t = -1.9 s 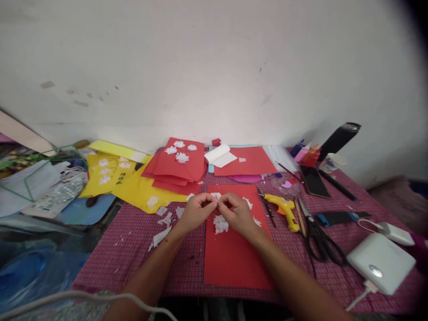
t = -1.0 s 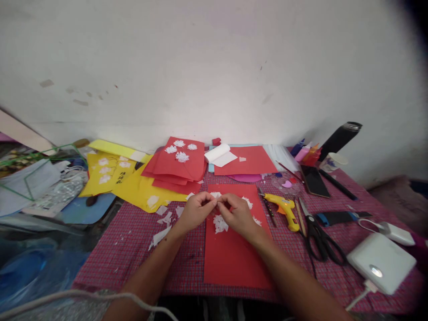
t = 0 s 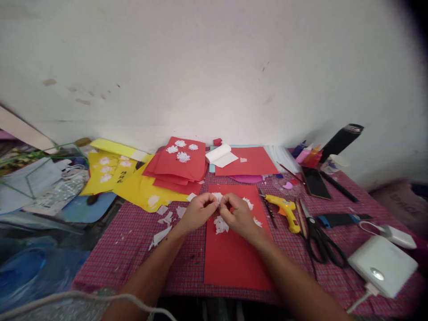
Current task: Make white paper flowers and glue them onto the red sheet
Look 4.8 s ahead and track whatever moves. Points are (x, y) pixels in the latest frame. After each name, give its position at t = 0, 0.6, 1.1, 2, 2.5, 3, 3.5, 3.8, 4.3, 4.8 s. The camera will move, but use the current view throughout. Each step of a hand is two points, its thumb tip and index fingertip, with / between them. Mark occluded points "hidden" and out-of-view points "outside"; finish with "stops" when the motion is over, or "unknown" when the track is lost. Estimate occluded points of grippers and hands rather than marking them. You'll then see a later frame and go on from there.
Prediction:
left hand: (217, 204)/(216, 208) (211, 202)/(209, 203) (217, 202)/(214, 195) (217, 203)/(215, 202) (218, 203)/(219, 203) stops

